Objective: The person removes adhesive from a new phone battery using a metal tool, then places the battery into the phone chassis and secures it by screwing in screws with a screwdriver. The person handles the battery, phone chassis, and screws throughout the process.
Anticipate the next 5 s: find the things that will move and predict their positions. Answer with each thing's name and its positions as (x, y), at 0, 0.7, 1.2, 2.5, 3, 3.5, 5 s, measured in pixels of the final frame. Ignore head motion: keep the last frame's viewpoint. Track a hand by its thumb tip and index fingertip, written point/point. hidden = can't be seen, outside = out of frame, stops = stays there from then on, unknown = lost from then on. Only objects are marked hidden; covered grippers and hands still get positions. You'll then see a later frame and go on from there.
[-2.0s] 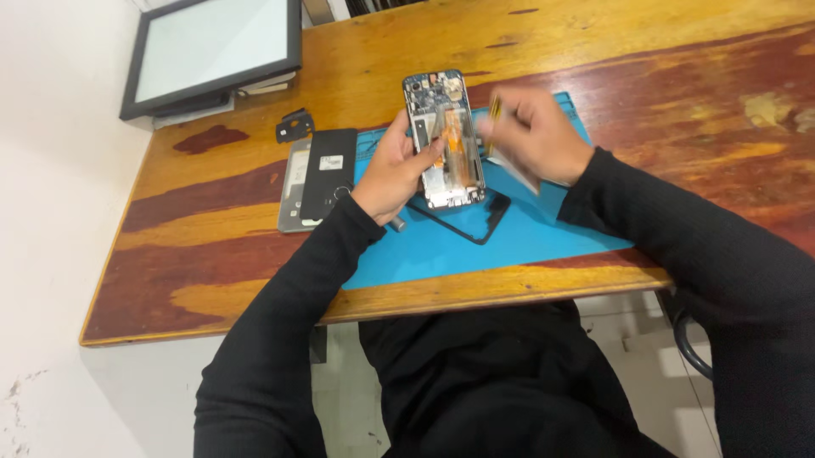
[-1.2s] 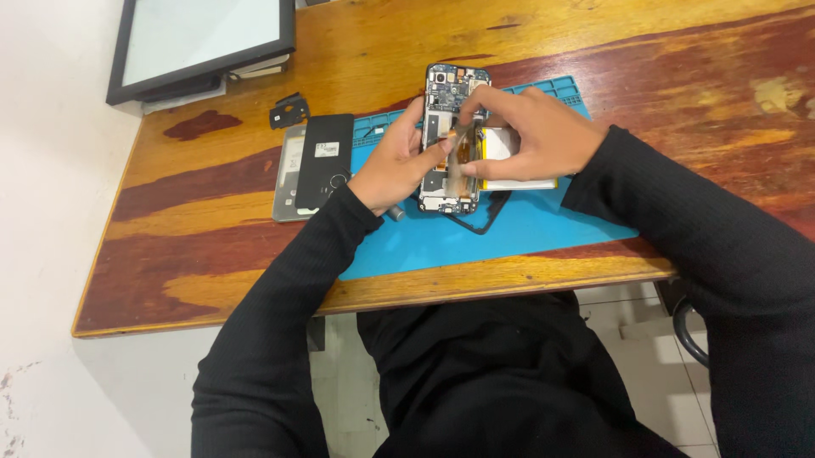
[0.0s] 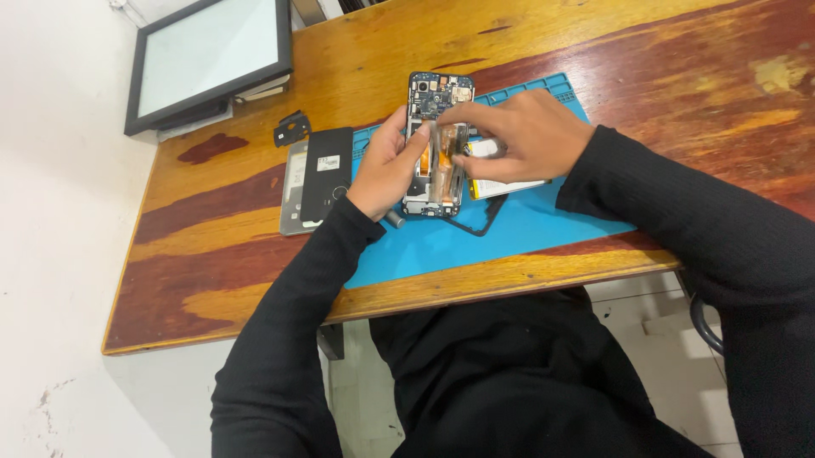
opened phone chassis: (437, 144) (500, 71) (544, 3) outside outside outside outside
white battery with yellow edges: (499, 170) (499, 170) (499, 170) (638, 32) (586, 28) (576, 31) (498, 32)
left hand: (429, 129)/(440, 107) (494, 58)/(504, 26) outside outside outside outside outside
right hand: (463, 163)/(446, 120) (533, 89)/(509, 27) (594, 35)/outside outside outside outside outside

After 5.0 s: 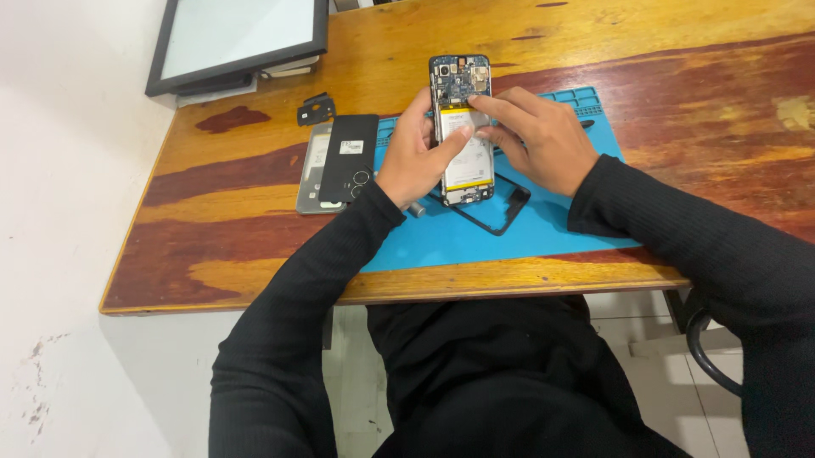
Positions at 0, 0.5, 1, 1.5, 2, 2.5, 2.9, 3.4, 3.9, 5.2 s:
opened phone chassis: (463, 130) (460, 122) (483, 120) (496, 116) (484, 118) (481, 117) (486, 114) stops
white battery with yellow edges: (466, 149) (464, 142) (482, 145) (492, 141) (483, 139) (482, 138) (488, 135) (491, 135) (494, 135) (499, 134)
left hand: (467, 133)/(462, 97) (465, 110)/(465, 86) (490, 120)/(488, 89) (503, 114)/(499, 88) (493, 113)/(491, 92) (491, 108)/(487, 89) (498, 102)/(494, 83) (499, 94)/(498, 80) (502, 94)/(502, 80) (496, 91)/(491, 82)
right hand: (484, 133)/(475, 98) (485, 113)/(497, 70) (500, 104)/(507, 115) (502, 100)/(505, 98) (512, 111)/(515, 117) (506, 106)/(502, 110) (512, 104)/(509, 107) (514, 105)/(516, 87) (515, 106)/(525, 97) (516, 136)/(511, 91)

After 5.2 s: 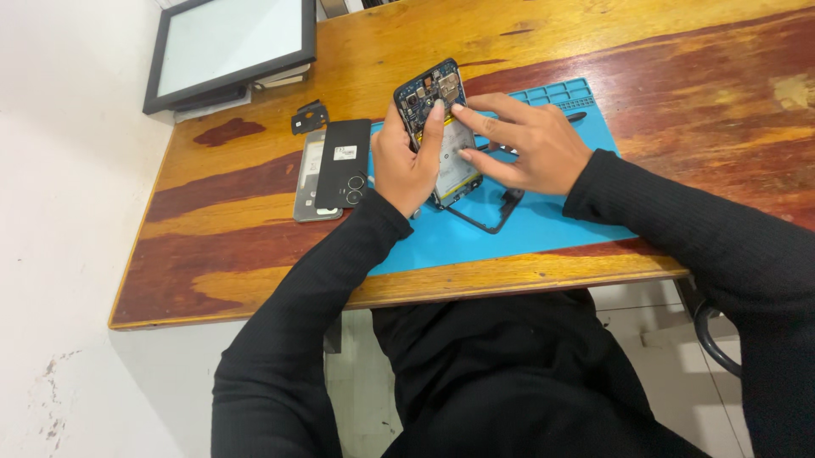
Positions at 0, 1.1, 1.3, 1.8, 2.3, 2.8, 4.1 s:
opened phone chassis: (441, 132) (452, 139) (456, 138) (460, 137) (469, 139) (464, 141) (474, 139)
white battery with yellow edges: (450, 155) (460, 162) (465, 163) (468, 160) (478, 162) (472, 165) (480, 161)
left hand: (440, 110)/(437, 99) (456, 120)/(450, 103) (459, 124)/(450, 102) (475, 131)/(455, 99) (481, 139)/(460, 103) (477, 129)/(463, 104) (485, 145)/(467, 106)
right hand: (469, 155)/(458, 109) (473, 118)/(467, 124) (476, 118)/(470, 124) (482, 116)/(478, 123) (487, 111)/(484, 119) (485, 113)/(486, 124) (495, 117)/(502, 122)

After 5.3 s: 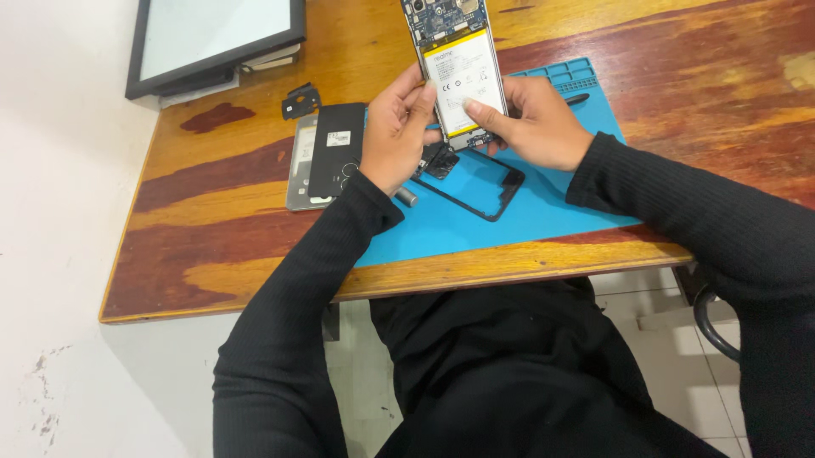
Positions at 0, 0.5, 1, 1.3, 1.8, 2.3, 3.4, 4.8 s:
opened phone chassis: (457, 66) (457, 64) (441, 75) (423, 90) (380, 87) (412, 108) (329, 76) (410, 103)
white battery with yellow edges: (463, 84) (467, 81) (455, 92) (437, 113) (395, 109) (419, 131) hidden (425, 118)
black plastic phone midframe: (467, 179) (467, 179) (467, 179) (467, 179) (467, 179) (467, 179) (456, 166) (428, 87)
left hand: (432, 90)/(437, 57) (424, 78)/(424, 87) (441, 94)/(447, 83) (445, 106)/(448, 75) (387, 94)/(414, 36) (418, 142)/(443, 66) (265, 43)/(323, 38) (346, 56)/(425, 67)
right hand: (470, 110)/(467, 114) (474, 102)/(473, 96) (468, 115)/(465, 111) (459, 126)/(443, 135) (463, 192)/(470, 158) (457, 147)/(436, 92) (464, 210)/(490, 139) (445, 149)/(446, 93)

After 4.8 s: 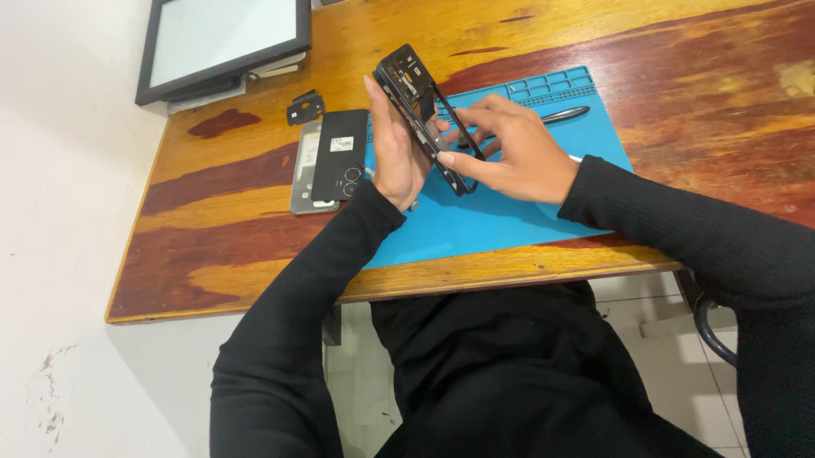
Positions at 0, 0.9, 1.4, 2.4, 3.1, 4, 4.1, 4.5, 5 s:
opened phone chassis: (416, 125) (423, 128) (429, 127) (448, 104) (459, 128) (458, 91) (447, 70) (437, 58) (427, 77)
white battery with yellow edges: (429, 137) (439, 146) (443, 149) (471, 120) hidden (476, 94) (459, 69) (451, 54) (439, 75)
black plastic phone midframe: (434, 120) (431, 126) (436, 126) (451, 102) (463, 125) (452, 90) (441, 71) (433, 58) (422, 78)
left hand: (362, 86)/(429, 94) (433, 103)/(423, 92) (450, 109)/(448, 95) (399, 125)/(392, 46) (428, 111)/(420, 99) (392, 66)/(424, 82) (367, 60)/(406, 73) (353, 55)/(401, 72) (349, 60)/(391, 70)
right hand: (447, 165)/(448, 116) (445, 178)/(447, 126) (447, 183)/(446, 128) (475, 162)/(451, 94) (491, 175)/(448, 106) (482, 148)/(493, 35) (504, 67)/(512, 21) (516, 52)/(509, 89) (501, 78)/(500, 114)

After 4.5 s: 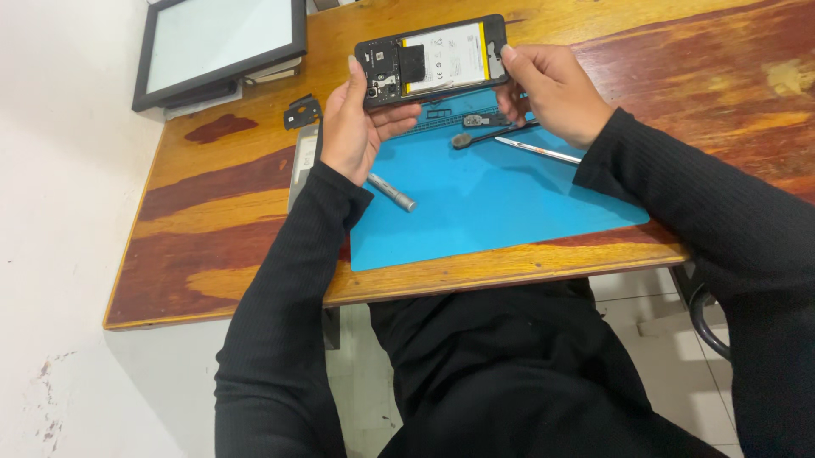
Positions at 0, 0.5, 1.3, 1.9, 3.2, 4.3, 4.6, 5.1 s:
opened phone chassis: (432, 62) (423, 81) (439, 105) (409, 143) (398, 168) (387, 176) (387, 176) (390, 185)
white battery with yellow edges: (446, 59) (434, 80) (449, 103) (424, 154) (405, 178) (393, 183) (393, 187) (396, 196)
black plastic phone midframe: (429, 62) (420, 81) (436, 105) (407, 144) (396, 170) (384, 177) (385, 178) (388, 187)
left hand: (350, 62)/(397, 77) (346, 67)/(387, 76) (354, 68)/(386, 87) (369, 74)/(358, 120) (370, 74)/(359, 115) (358, 88)/(361, 121) (299, 67)/(333, 131) (299, 70)/(323, 131)
right hand: (509, 54)/(503, 91) (495, 80)/(495, 115) (506, 63)/(483, 90) (457, 162)/(480, 165) (428, 200)/(468, 202) (417, 193)/(461, 201) (428, 220)/(469, 212) (429, 223)/(461, 214)

